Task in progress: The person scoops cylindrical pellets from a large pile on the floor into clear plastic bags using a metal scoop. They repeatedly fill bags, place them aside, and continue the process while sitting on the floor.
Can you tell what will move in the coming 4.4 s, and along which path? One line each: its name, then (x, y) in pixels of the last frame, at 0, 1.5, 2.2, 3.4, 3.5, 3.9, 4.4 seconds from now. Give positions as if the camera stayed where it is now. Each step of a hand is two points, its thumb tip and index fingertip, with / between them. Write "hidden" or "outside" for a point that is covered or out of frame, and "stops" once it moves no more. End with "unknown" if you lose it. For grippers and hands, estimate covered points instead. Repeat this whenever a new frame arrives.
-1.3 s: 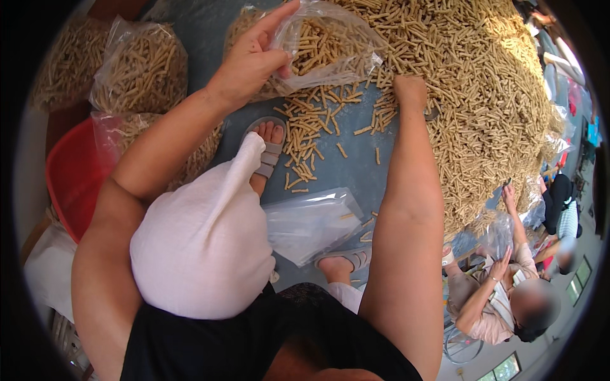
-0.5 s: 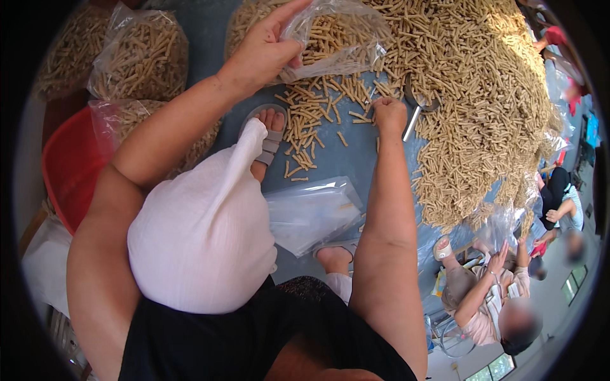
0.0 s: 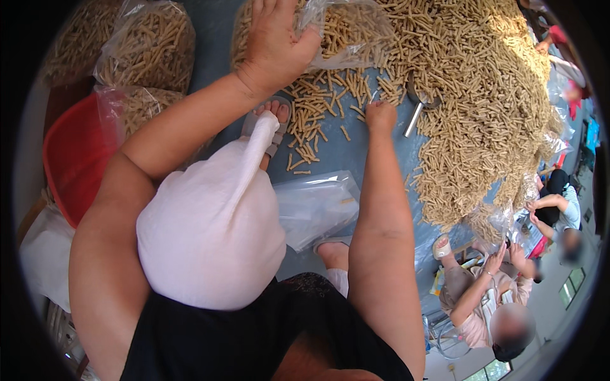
metal scoop: (423, 95) (423, 95) (423, 95) (417, 68) (414, 70) (414, 87) (379, 42)
clear plastic bag of pellets: (324, 34) (311, 28) (311, 28) (316, 32) (315, 33) (314, 33) (305, 29)
small clear plastic scrap: (372, 96) (51, 309) hidden hidden hidden hidden hidden
left hand: (307, 28)/outside (51, 310)/(51, 309) (56, 282)/(58, 281) (324, 24)/(319, 24) (325, 22)/(319, 18) (338, 22)/(322, 27) (317, 4)/(317, 17)
right hand: (367, 102)/(373, 107) (377, 201)/(378, 203) (349, 215)/(351, 213) (405, 68)/(403, 75) (402, 76)/(400, 83) (392, 122)/(391, 124) (392, 97)/(399, 80)

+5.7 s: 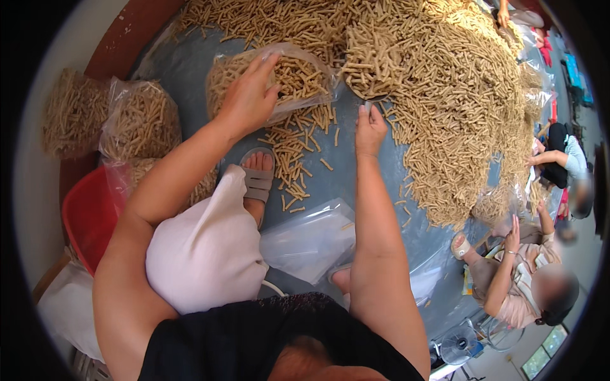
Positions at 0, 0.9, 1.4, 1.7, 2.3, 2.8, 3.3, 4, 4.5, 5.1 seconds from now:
metal scoop: (372, 69) (290, 58) (333, 190) (322, 100) (365, 73) (320, 103) (339, 94) (380, 127) stops
clear plastic bag of pellets: (274, 84) (245, 91) (259, 78) (260, 76) (259, 78) (243, 80) (245, 81) (253, 79) (227, 72) (212, 78)
left hand: (275, 85)/(278, 54) (259, 50)/(259, 17) (248, 50)/(241, 23) (247, 57)/(244, 24) (261, 71)/(260, 33) (278, 73)/(276, 40) (264, 67)/(264, 36) (255, 68)/(260, 39) (191, 51)/(187, 23) (199, 42)/(203, 35)
right hand: (363, 107)/(362, 105) (334, 104)/(334, 87) (337, 224)/(340, 219) (319, 127)/(320, 130) (366, 110)/(363, 109) (359, 131)/(359, 132) (360, 141)/(356, 137) (329, 84)/(329, 98) (265, 66)/(267, 81) (300, 140)/(300, 151)

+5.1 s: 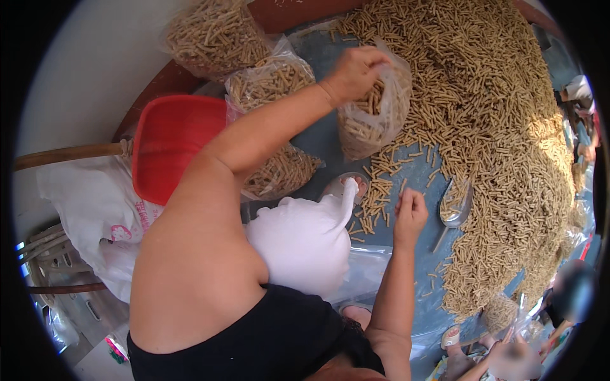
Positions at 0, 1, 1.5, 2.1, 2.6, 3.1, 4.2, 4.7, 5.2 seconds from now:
clear plastic bag of pellets: (374, 103) (300, 37) stops
clear plastic bag: (367, 272) (367, 272) (371, 268) (385, 267) (407, 259) (407, 240) (429, 219) (442, 227) (446, 197)
left hand: (383, 69)/(387, 66) (383, 115)/(395, 109) (379, 228)/(383, 225) (376, 231)/(379, 228) (404, 238)/(400, 238) (398, 205)/(394, 209) (413, 169)/(412, 170) (414, 184)/(412, 176) (408, 176)/(403, 173)
right hand: (407, 190)/(401, 198) (361, 272)/(367, 278) (357, 261)/(363, 264) (379, 275)/(381, 283) (447, 244)/(435, 238) (408, 245)/(396, 241) (428, 239)/(425, 248) (476, 249)/(469, 249) (430, 244)/(436, 242)

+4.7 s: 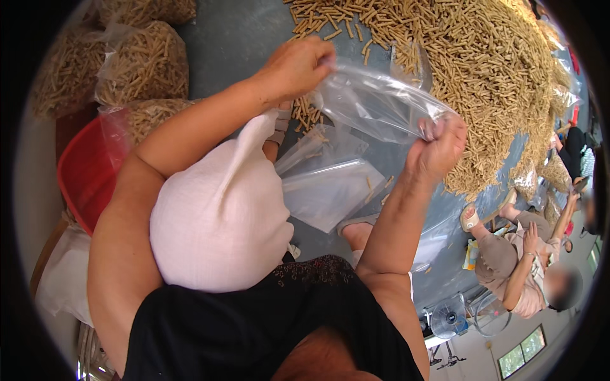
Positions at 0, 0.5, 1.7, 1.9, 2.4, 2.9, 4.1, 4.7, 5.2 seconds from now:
metal scoop: (412, 67) (412, 67) (394, 96) (383, 109) (389, 15) (392, 39) (430, 190) (445, 106) (397, 72)
clear plastic bag: (376, 103) (371, 60) outside outside outside (302, 9) (340, 26) (341, 28) (315, 24)
left hand: (334, 66)/(328, 58) (323, 60)/(314, 60) (277, 18)/(293, 4) (278, 34)/(292, 23) (277, 25)/(296, 5) (302, 34)/(326, 3) (316, 41)/(339, 5) (320, 49)/(346, 13) (324, 50)/(355, 17)
right hand: (456, 119)/(447, 121) (395, 130)/(402, 125) (382, 136)/(386, 138) (377, 142)/(375, 148) (385, 30)/(381, 41) (396, 83)/(393, 94) (422, 209)/(410, 213) (436, 115)/(421, 118) (404, 110)/(395, 122)

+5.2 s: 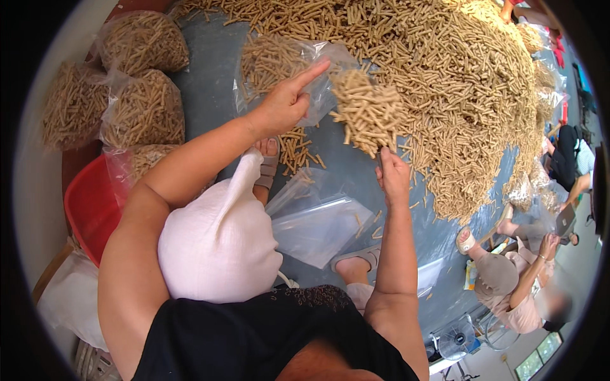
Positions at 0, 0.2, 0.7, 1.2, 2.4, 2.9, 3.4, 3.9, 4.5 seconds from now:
metal scoop: (370, 114) (324, 88) (382, 182) (403, 84) (375, 147) (389, 55) (394, 80) (302, 65) (316, 101)
clear plastic bag: (291, 76) (289, 74) (296, 65) (298, 67) (282, 63) (290, 61) (288, 68) (263, 62) (237, 55)
left hand: (301, 100)/(328, 64) (302, 95)/(334, 61) (287, 84)/(305, 41) (285, 87)/(299, 43) (276, 76)/(285, 31) (276, 78)/(285, 32) (286, 88)/(297, 43) (262, 75)/(264, 27) (200, 56)/(188, 13)
right hand: (384, 147)/(377, 160) (349, 119)/(360, 120) (380, 209)/(371, 212) (404, 97)/(393, 104) (378, 182)/(375, 182) (398, 68)/(391, 76) (399, 119)/(392, 124) (341, 99)/(348, 90) (322, 131)/(318, 137)

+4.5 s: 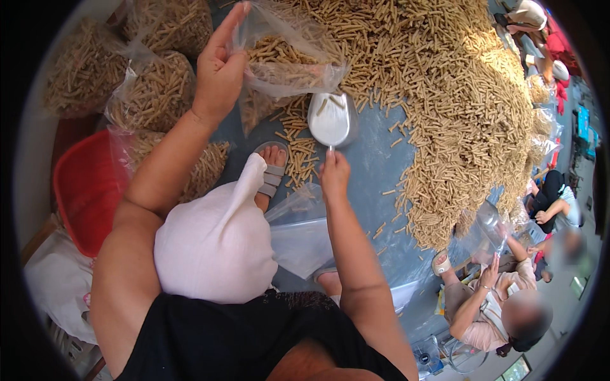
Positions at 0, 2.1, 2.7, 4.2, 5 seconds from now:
metal scoop: (332, 119) (386, 81) (410, 75) (408, 117) (422, 101)
clear plastic bag: (284, 65) (312, 73) (314, 78) stops
left hand: (245, 53)/(246, 4) (289, 102)/(298, 41) (296, 107)/(302, 47) (285, 98)/(288, 36) (291, 103)/(294, 41)
right hand: (331, 150)/(326, 154) (383, 91)/(375, 100) (405, 105)/(395, 111) (404, 137)/(396, 140) (420, 136)/(410, 136)

